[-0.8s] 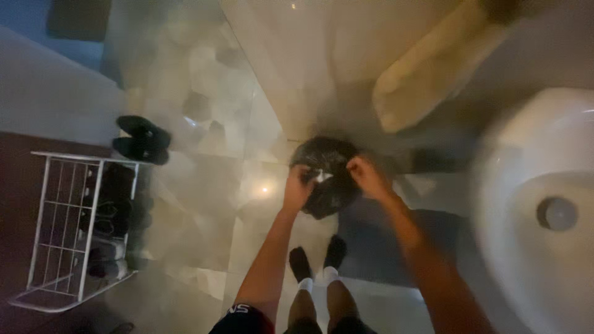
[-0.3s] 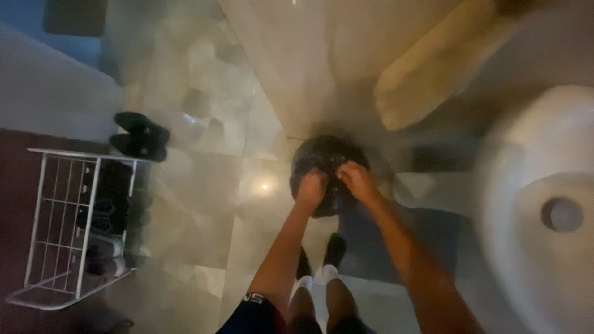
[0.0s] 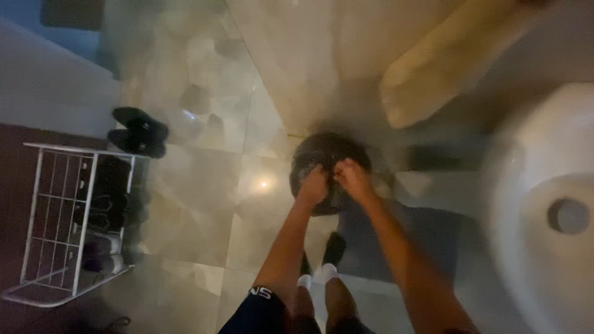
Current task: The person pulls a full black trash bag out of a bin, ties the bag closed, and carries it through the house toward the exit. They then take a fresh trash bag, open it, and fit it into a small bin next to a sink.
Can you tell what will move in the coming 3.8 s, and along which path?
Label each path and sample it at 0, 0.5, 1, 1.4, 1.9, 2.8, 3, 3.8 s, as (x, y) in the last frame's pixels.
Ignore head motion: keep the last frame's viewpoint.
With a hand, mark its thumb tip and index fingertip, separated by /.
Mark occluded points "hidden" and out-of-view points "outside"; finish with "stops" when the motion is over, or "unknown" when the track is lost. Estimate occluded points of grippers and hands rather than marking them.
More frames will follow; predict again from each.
full black trash bag: (329, 173) (331, 171) (326, 165) (310, 154) (291, 126) (258, 76) (238, 58) (172, 65)
left hand: (327, 179)/(331, 168) (343, 178)/(333, 163) (319, 157)/(319, 152) (304, 134)/(305, 135) (277, 101)/(275, 95) (211, 66)/(198, 51) (186, 77)/(181, 76) (165, 115)/(182, 79)
right hand: (332, 171)/(332, 166) (339, 166)/(339, 166) (333, 164)/(324, 151) (311, 143)/(308, 128) (283, 111)/(275, 91) (235, 53)/(232, 34) (216, 33)/(212, 12) (154, 39)/(145, 25)

